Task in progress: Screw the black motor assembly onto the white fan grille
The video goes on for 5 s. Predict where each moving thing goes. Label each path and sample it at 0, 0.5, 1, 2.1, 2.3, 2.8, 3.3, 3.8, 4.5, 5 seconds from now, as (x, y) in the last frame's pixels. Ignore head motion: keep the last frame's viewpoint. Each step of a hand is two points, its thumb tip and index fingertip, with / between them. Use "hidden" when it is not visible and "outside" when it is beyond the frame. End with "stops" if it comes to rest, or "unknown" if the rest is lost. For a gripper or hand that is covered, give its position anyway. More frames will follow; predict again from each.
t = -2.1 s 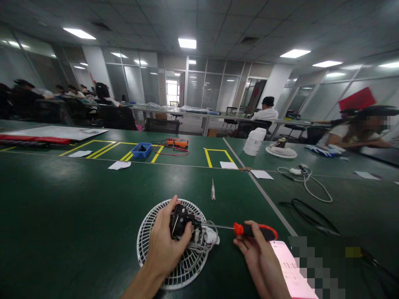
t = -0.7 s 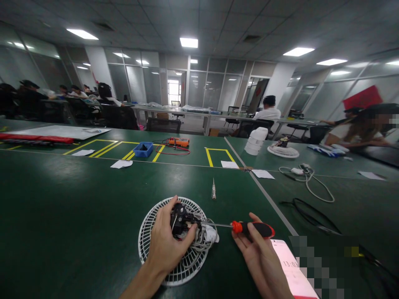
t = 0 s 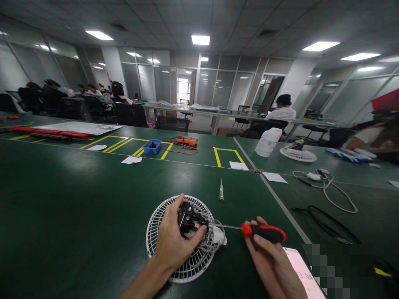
right hand: (255, 230)/(259, 220) (256, 230)/(257, 220) (262, 224)/(259, 220) (264, 228)/(262, 220) (262, 226)/(262, 218) (266, 226)/(261, 219) (262, 227)/(259, 221) (259, 227)/(255, 220) (264, 227)/(261, 222) (263, 225)/(261, 218)

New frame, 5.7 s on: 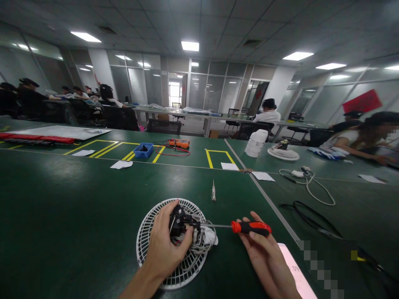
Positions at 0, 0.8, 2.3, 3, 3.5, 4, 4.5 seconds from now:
right hand: (250, 226)/(253, 214) (256, 223)/(255, 215) (250, 227)/(252, 214) (255, 224)/(253, 219) (252, 226)/(252, 227) stops

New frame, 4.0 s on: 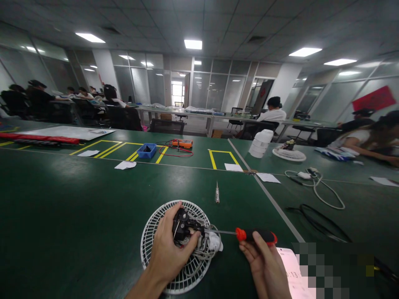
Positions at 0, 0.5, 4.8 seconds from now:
white fan grille with black motor assembly: (178, 246) (178, 247) (72, 243)
red and black screwdriver: (246, 235) (249, 238) (252, 246)
left hand: (192, 229)/(180, 204) (191, 229)/(180, 204) (157, 234)/(162, 233)
right hand: (251, 231)/(256, 233) (256, 229)/(257, 233) (242, 240)/(241, 231)

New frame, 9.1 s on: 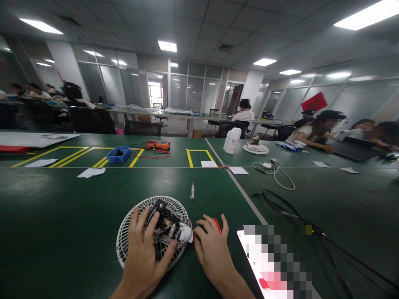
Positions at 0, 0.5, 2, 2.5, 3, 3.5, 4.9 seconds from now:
white fan grille with black motor assembly: (153, 235) (156, 233) (166, 231) (165, 230) stops
left hand: (170, 236)/(157, 212) (159, 231)/(150, 207) (163, 233)/(149, 213) (176, 261)/(188, 260) (175, 258)/(185, 252) (175, 250)/(178, 252) (168, 259)/(168, 261)
right hand: (197, 234)/(192, 235) (213, 222)/(212, 223) (207, 240)/(204, 244) (194, 257)/(186, 261) (189, 257)/(182, 255) (189, 260)/(179, 246) (215, 231)/(212, 216)

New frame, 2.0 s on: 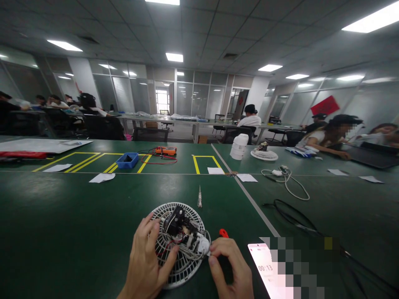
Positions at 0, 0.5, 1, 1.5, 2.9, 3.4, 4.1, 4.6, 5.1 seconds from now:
red and black screwdriver: (225, 237) (225, 237) (225, 237) (225, 237) (223, 247) (226, 244) (226, 246) (228, 244) (230, 243)
left hand: (169, 244)/(157, 224) (184, 277)/(196, 276) (183, 274)/(192, 267) (182, 264)/(185, 267) (175, 274)/(175, 276) (181, 264)/(181, 267) (176, 254)/(182, 254) (180, 255)/(180, 246) (181, 257)/(180, 249)
right hand: (216, 255)/(213, 259) (203, 273)/(194, 278) (197, 273)/(190, 271) (196, 276)/(186, 261) (223, 245)/(220, 227) (223, 240)/(225, 221) (232, 229)/(239, 230) (233, 228)/(243, 232) (236, 228)/(245, 230)

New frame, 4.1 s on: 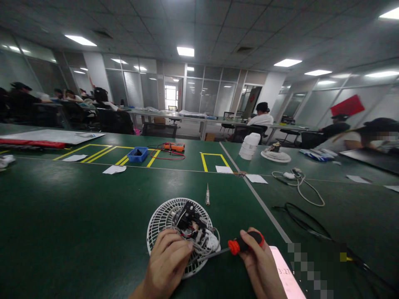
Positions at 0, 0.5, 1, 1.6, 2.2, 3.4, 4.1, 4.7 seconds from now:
red and black screwdriver: (238, 246) (240, 243) (243, 243) (240, 241) (247, 238) (244, 238) (236, 240) (235, 239)
left hand: (186, 248)/(192, 249) (190, 250)/(191, 241) (191, 251)/(191, 244) (190, 249)/(191, 241) (180, 246)/(189, 247) (179, 249)/(186, 236) (182, 246)/(191, 243) (180, 247)/(189, 243)
right hand: (242, 229)/(249, 231) (244, 228)/(253, 233) (247, 229)/(256, 232) (249, 228)/(250, 225) (255, 229)/(260, 232) (253, 228)/(257, 232) (246, 230)/(247, 230) (241, 232)/(244, 227)

